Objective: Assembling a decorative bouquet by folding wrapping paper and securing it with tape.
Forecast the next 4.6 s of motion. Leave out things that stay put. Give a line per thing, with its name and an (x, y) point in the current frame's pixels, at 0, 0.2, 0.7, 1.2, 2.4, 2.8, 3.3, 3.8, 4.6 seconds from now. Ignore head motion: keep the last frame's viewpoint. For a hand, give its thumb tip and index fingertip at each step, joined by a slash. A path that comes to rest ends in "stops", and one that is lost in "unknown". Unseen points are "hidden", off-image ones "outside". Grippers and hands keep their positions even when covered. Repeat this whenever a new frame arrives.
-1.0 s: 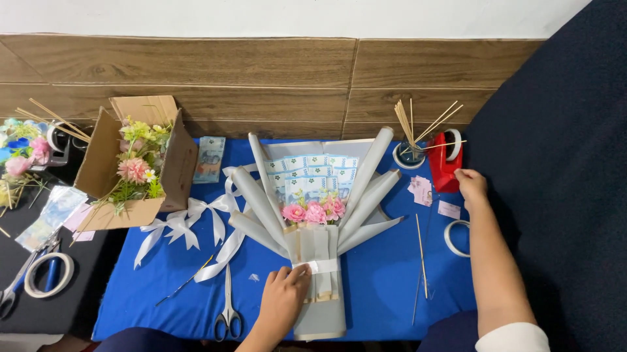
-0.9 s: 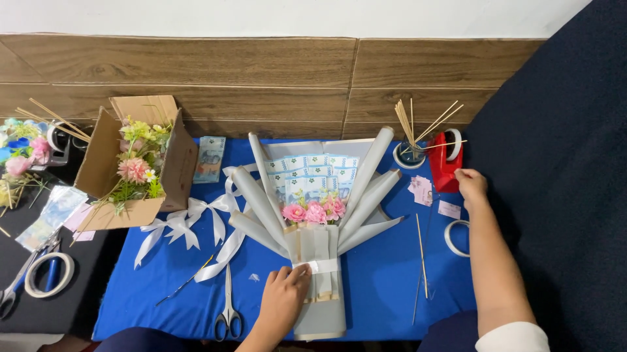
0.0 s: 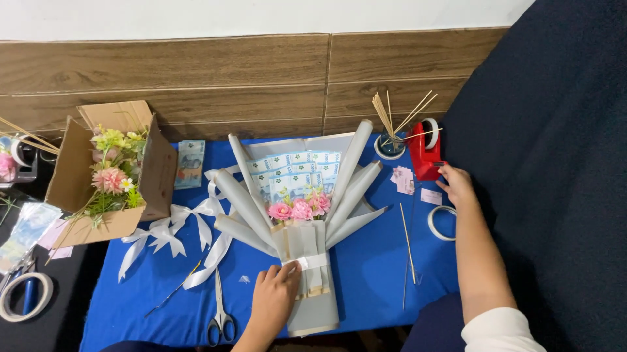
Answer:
piece of clear tape: hidden hidden hidden (439, 165) (404, 178) (323, 262) (312, 262) (305, 263) (305, 261)
right hand: (442, 168)/(440, 164) (438, 169)/(435, 167) (439, 169)/(437, 172) (440, 168)/(438, 170) (403, 177)/(403, 172) (325, 265)/(324, 243) (318, 260)/(316, 257) (307, 257)/(308, 252) (314, 252)/(303, 255)

